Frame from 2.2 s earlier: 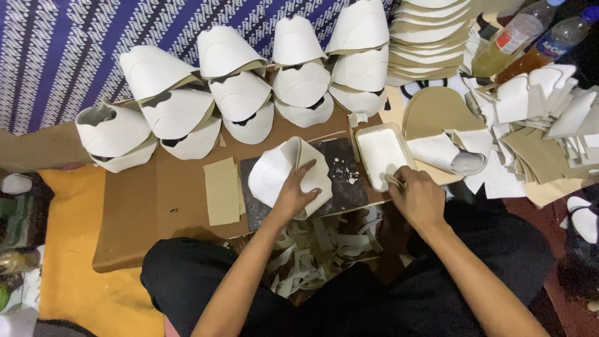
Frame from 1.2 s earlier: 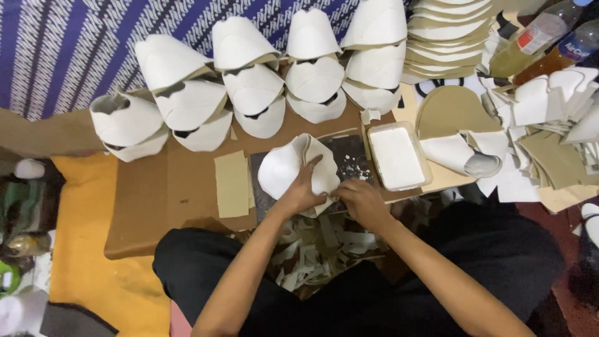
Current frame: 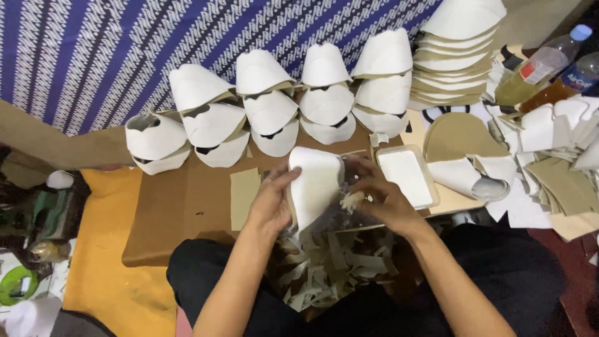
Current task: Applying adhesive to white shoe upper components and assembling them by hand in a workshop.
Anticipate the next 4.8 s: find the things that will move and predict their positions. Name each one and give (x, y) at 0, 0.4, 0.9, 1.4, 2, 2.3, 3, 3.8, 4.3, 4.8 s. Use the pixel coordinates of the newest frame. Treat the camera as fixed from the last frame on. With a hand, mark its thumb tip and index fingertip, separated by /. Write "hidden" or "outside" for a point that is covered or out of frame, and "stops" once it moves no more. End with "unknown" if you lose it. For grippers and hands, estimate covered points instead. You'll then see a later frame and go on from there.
white shoe upper with tan lining: (313, 185) (313, 189) (317, 195) (317, 197) (317, 197) (317, 196) (316, 200) (312, 198) (312, 203) (314, 203)
small rolled beige glue applicator: (352, 200) (334, 201) (337, 200) (335, 202) (405, 163) (402, 167) (420, 175) (316, 171) (296, 188) (305, 195)
left hand: (297, 172)/(296, 161) (310, 182)/(313, 167) (311, 165)/(303, 165) (316, 174)/(280, 143) (327, 205)/(316, 172) (332, 210)/(307, 166) (323, 215)/(308, 171) (320, 214)/(294, 175) stops
right hand: (353, 205)/(346, 194) (332, 211)/(331, 197) (333, 197)/(333, 192) (334, 202)/(341, 197) (410, 167)/(408, 161) (405, 170)/(405, 168) (417, 179)/(418, 176) (311, 176)/(313, 173) (295, 195)/(294, 194) (305, 194)/(308, 197)

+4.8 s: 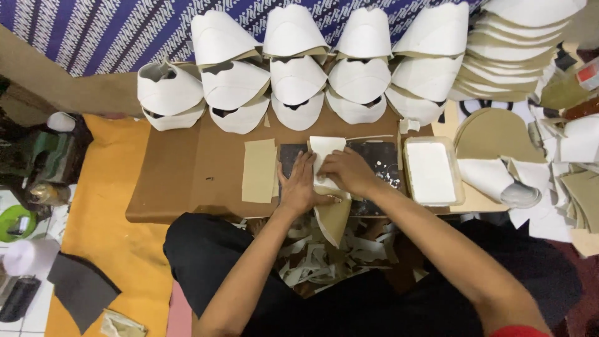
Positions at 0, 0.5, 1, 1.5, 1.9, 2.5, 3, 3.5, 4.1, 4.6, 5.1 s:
small rolled beige glue applicator: (322, 177) (344, 191) (352, 169) (343, 152) (339, 146) (317, 174) (345, 188) (352, 180) (350, 158) (334, 153) (326, 155)
right hand: (323, 176)/(325, 180) (348, 196)/(343, 192) (353, 172)/(351, 169) (345, 154)/(344, 154) (342, 149)/(340, 149) (317, 179)/(314, 177) (350, 192)/(347, 185) (354, 180)/(353, 177) (349, 160)/(351, 158) (335, 157)/(334, 154) (324, 162)/(325, 162)

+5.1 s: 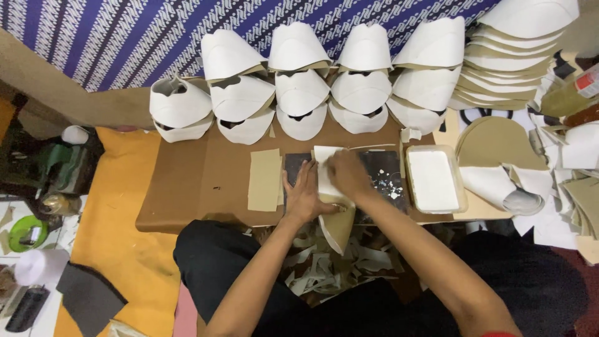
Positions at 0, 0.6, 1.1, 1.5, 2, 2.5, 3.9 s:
small rolled beige glue applicator: (329, 164) (352, 187) (360, 174) (352, 198) (357, 183) (348, 191) (352, 142)
right hand: (329, 170)/(329, 170) (350, 191)/(348, 187) (359, 174)/(358, 170) (355, 200)/(350, 193) (356, 186)/(354, 183) (348, 197)/(346, 191) (355, 144)/(358, 146)

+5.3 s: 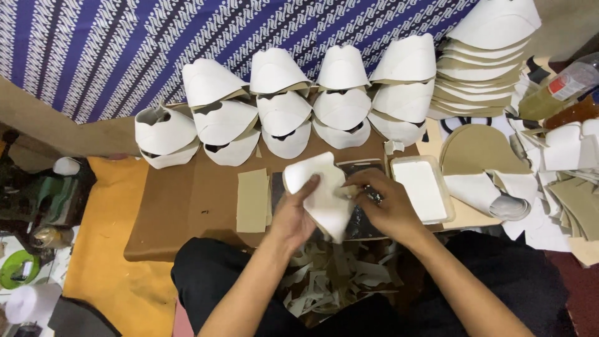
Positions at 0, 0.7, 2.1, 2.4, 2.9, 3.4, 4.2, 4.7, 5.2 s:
white shoe upper with tan lining: (320, 193) (320, 191) (128, 95) (131, 71) (149, 100) (165, 104) stops
small rolled beige glue applicator: (348, 191) (354, 188) (328, 217) (325, 211) (333, 208) (339, 210) (368, 167) (343, 169) (344, 168)
left hand: (320, 175)/(325, 171) (341, 206)/(334, 181) (111, 112)/(110, 89) (119, 81)/(118, 78) (143, 100)/(89, 88) (171, 112)/(152, 81) (369, 181)/(362, 168) (335, 169)/(336, 171) (346, 175)/(341, 171)
right hand: (356, 193)/(345, 182) (349, 179)/(348, 177) (332, 215)/(319, 212) (329, 209)/(317, 207) (336, 208)/(325, 204) (341, 213)/(334, 205) (371, 173)/(375, 163) (352, 179)/(348, 160) (351, 174)/(350, 170)

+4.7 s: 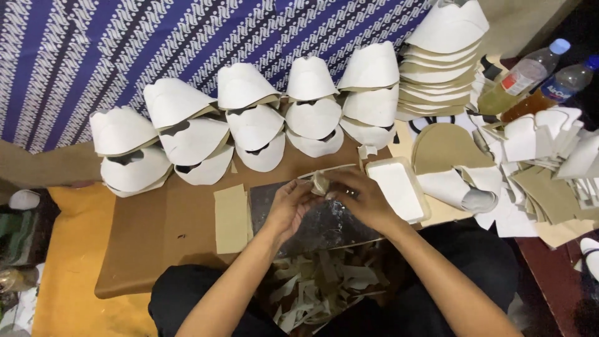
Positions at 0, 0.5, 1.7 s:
left hand: (312, 183)/(313, 185) (324, 189)/(319, 185) (315, 185)/(312, 182)
right hand: (330, 193)/(324, 174) (328, 188)/(327, 183) (319, 176)/(323, 171)

